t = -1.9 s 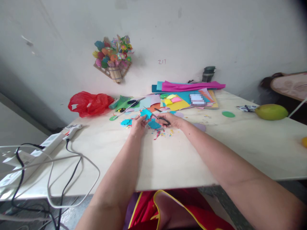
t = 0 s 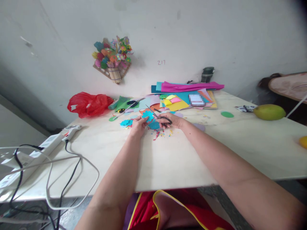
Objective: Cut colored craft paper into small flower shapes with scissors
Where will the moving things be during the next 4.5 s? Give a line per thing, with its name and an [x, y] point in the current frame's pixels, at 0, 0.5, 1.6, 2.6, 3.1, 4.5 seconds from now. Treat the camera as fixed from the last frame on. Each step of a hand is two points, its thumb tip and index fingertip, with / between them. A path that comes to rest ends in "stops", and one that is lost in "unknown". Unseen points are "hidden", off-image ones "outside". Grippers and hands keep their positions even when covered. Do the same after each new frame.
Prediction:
black-handled scissors: [158, 118] [158, 117] [158, 117] [159, 110] [159, 111] [155, 118]
left hand: [149, 116]/[145, 118] [149, 116]/[145, 118] [148, 116]/[145, 119] [152, 118]/[150, 119] [154, 119]/[153, 118] [147, 117]/[145, 119]
right hand: [155, 121]/[158, 123] [155, 119]/[159, 123] [155, 120]/[159, 123] [155, 117]/[156, 112] [156, 119]/[156, 113] [153, 122]/[156, 125]

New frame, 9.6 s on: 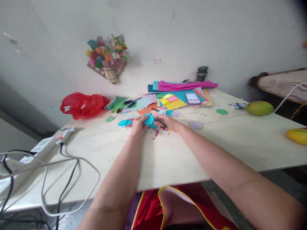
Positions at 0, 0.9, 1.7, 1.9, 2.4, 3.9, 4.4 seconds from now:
black-handled scissors: [156, 119] [156, 119] [159, 114] [161, 111] [161, 111] [159, 113] [159, 115]
left hand: [149, 115]/[145, 118] [149, 115]/[145, 119] [150, 116]/[147, 118] [152, 117]/[149, 119] [157, 120]/[154, 119] [153, 117]/[151, 116] [153, 116]/[150, 116]
right hand: [153, 124]/[154, 123] [153, 124]/[155, 123] [156, 123]/[157, 118] [157, 119]/[159, 114] [157, 118]/[158, 112] [155, 121]/[156, 114] [154, 119]/[157, 117]

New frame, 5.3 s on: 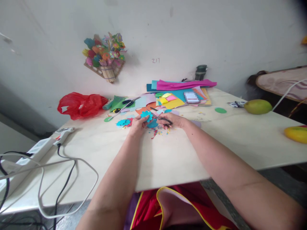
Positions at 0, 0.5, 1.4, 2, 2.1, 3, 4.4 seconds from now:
black-handled scissors: [159, 118] [159, 118] [159, 118] [159, 119] [159, 119] [159, 119] [162, 109]
right hand: [156, 123]/[161, 124] [156, 123]/[160, 124] [156, 124]/[160, 124] [156, 124]/[159, 123] [156, 124]/[160, 124] [157, 124]/[159, 124] [158, 115]/[159, 111]

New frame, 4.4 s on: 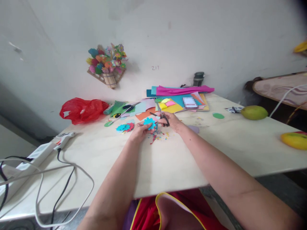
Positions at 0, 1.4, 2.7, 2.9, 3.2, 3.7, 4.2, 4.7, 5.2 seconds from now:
black-handled scissors: [161, 115] [158, 120] [157, 123] [157, 123] [157, 123] [157, 124] [159, 117] [160, 114] [162, 114]
right hand: [157, 121]/[158, 117] [155, 125]/[159, 126] [153, 129]/[158, 130] [153, 129]/[159, 130] [153, 129]/[158, 130] [154, 129]/[158, 130] [156, 124]/[158, 122] [156, 122]/[158, 118] [157, 119]/[159, 117]

